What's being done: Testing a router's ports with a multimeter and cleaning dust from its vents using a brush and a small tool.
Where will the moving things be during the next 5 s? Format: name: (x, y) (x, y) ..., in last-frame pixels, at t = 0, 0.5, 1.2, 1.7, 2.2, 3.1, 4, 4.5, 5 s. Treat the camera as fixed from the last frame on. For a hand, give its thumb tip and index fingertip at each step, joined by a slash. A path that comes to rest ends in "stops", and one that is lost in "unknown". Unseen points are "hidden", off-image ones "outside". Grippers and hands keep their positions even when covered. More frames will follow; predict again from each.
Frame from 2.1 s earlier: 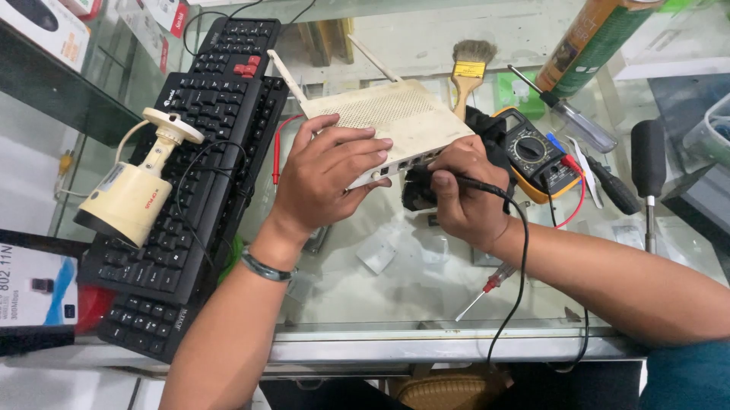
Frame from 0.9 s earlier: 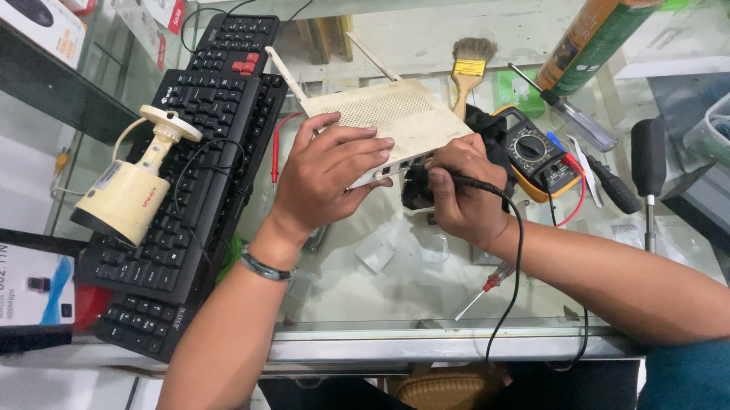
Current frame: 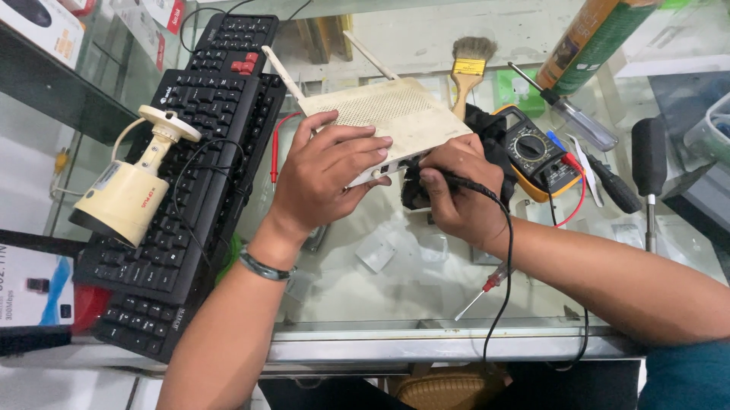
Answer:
black multimeter probe: (460, 181) (470, 180) (466, 184) (465, 182) (469, 183) (464, 182) (463, 183) (459, 202) (449, 206)
right hand: (424, 167)/(421, 166) (442, 168)/(428, 170) (437, 171)/(428, 171) (434, 169)/(426, 168) (439, 171)/(426, 171) (434, 170)/(426, 169) (436, 172)/(423, 172) (424, 192)/(420, 185) (418, 196)/(411, 188)

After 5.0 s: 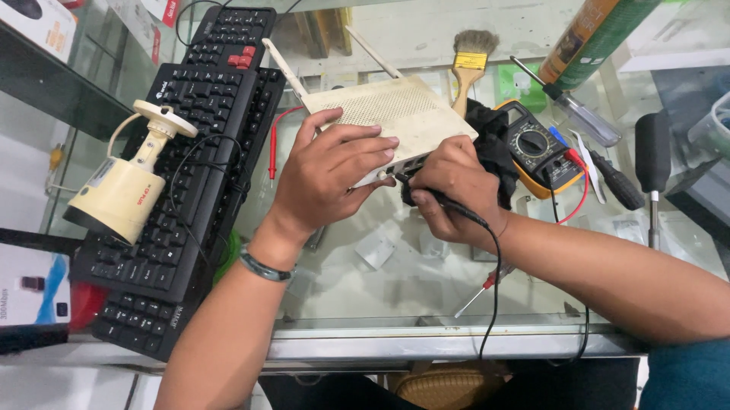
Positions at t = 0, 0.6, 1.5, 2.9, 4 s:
black multimeter probe: (449, 203) (459, 201) (461, 189) (460, 188) (454, 190)
right hand: (418, 193)/(412, 184) (426, 196)/(414, 182) (430, 178)/(433, 172) (428, 175)/(428, 169) (421, 178)/(424, 171)

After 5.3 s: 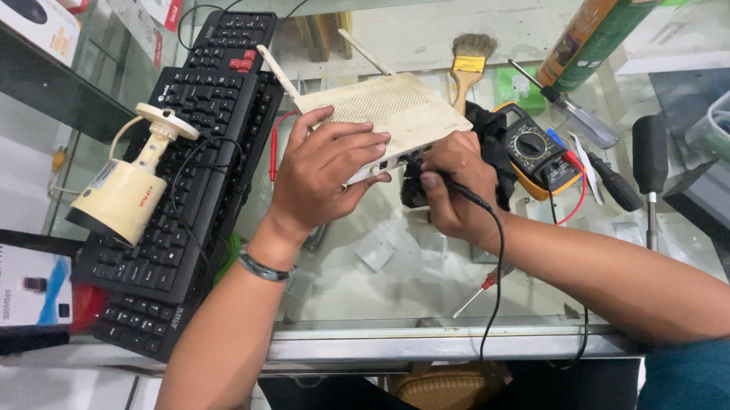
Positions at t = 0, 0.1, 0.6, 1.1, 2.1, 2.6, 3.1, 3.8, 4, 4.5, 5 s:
black multimeter probe: (457, 188) (456, 188) (485, 185) (478, 182) (475, 174) stops
right hand: (426, 173)/(424, 170) (425, 174)/(423, 170) (470, 174)/(454, 170) (456, 171)/(447, 173) (453, 161)/(443, 167) (454, 161)/(444, 168) (452, 158)/(441, 164) stops

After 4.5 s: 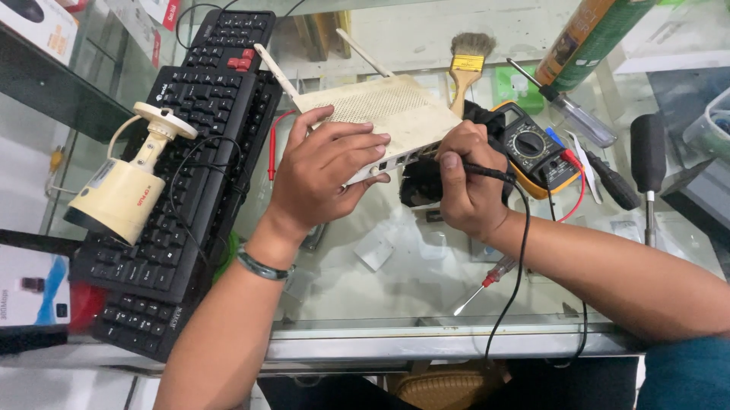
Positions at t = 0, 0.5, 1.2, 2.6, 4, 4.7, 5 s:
cream router with two antennas: (379, 123) (378, 122) (379, 118) (380, 121) (421, 148) (416, 157) (421, 155)
black multimeter probe: (474, 169) (470, 170) (494, 170) (500, 154) (534, 176) (535, 167) (563, 250)
left hand: (394, 172)/(386, 153) (393, 173)/(385, 153) (389, 167)/(379, 146) (393, 171)/(384, 151) (415, 189)/(435, 161) (419, 198)/(432, 178) (417, 189)/(431, 180)
right hand: (453, 156)/(442, 163) (448, 157)/(439, 164) (477, 154)/(459, 158) (481, 138)/(462, 150) (477, 187)/(479, 166) (475, 222)/(484, 164) (559, 259)/(525, 232)

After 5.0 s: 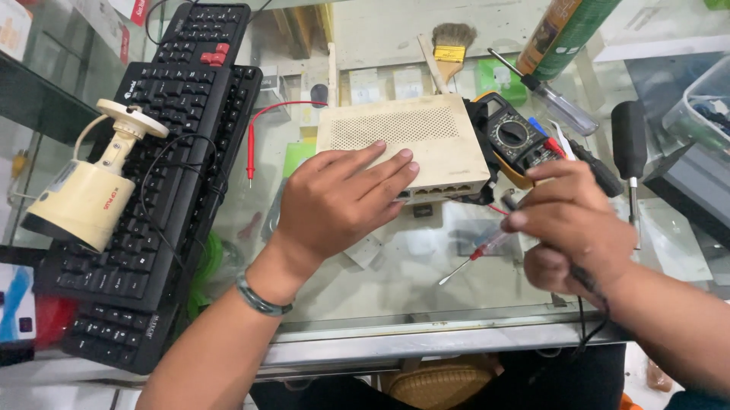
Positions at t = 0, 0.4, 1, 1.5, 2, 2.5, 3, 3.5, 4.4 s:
cream router with two antennas: (401, 147) (413, 160) (451, 204) (442, 200) (448, 206) (439, 210) (416, 159) (390, 153) (390, 158)
black multimeter probe: (547, 239) (544, 153) hidden hidden (631, 172) (586, 193) (558, 99) (488, 240) (483, 230)
left hand: (399, 182)/(413, 173) (416, 200)/(425, 192) (432, 264)/(446, 261) (407, 217)/(427, 215) (394, 208)/(415, 209) (388, 214)/(412, 213) (402, 208)/(407, 161) (380, 164)/(406, 158) (380, 181)/(408, 170)
right hand: (544, 249)/(510, 222) (514, 139)/(505, 146) (572, 99)/(528, 118) (585, 111)/(551, 153) (605, 137)/(560, 170) (546, 182)/(530, 192) (579, 135)/(569, 88) (469, 251)/(471, 233) (462, 233)/(457, 227)

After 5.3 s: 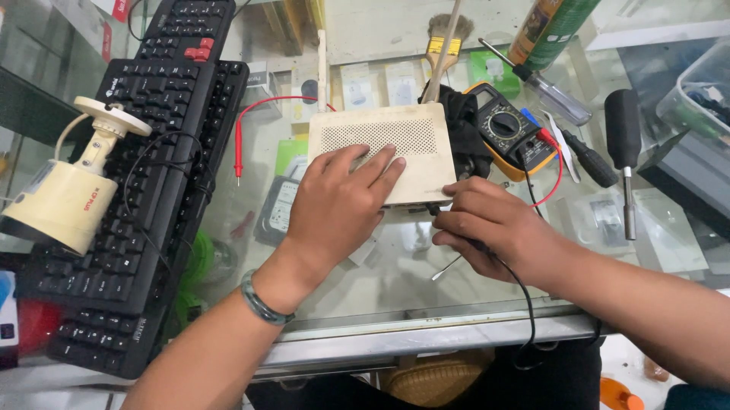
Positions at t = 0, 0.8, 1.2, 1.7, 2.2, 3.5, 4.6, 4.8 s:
cream router with two antennas: (381, 155) (381, 154) (382, 154) (382, 154) (380, 156) (378, 159) (357, 133) (360, 136)
black multimeter probe: (462, 231) (466, 229) (463, 232) (468, 232) (460, 239) (467, 241) (440, 224) (437, 219)
left hand: (374, 199)/(399, 164) (374, 194)/(400, 164) (374, 200)/(399, 165) (374, 200)/(399, 163) (375, 200)/(400, 163) (372, 196)/(400, 165) (356, 167)/(372, 136) (349, 173)/(365, 148)
right hand: (433, 233)/(431, 226) (435, 233)/(434, 224) (435, 236)/(435, 226) (440, 237)/(437, 225) (430, 243)/(433, 230) (438, 245)/(439, 235) (459, 211)/(443, 205) (564, 119)/(568, 114)

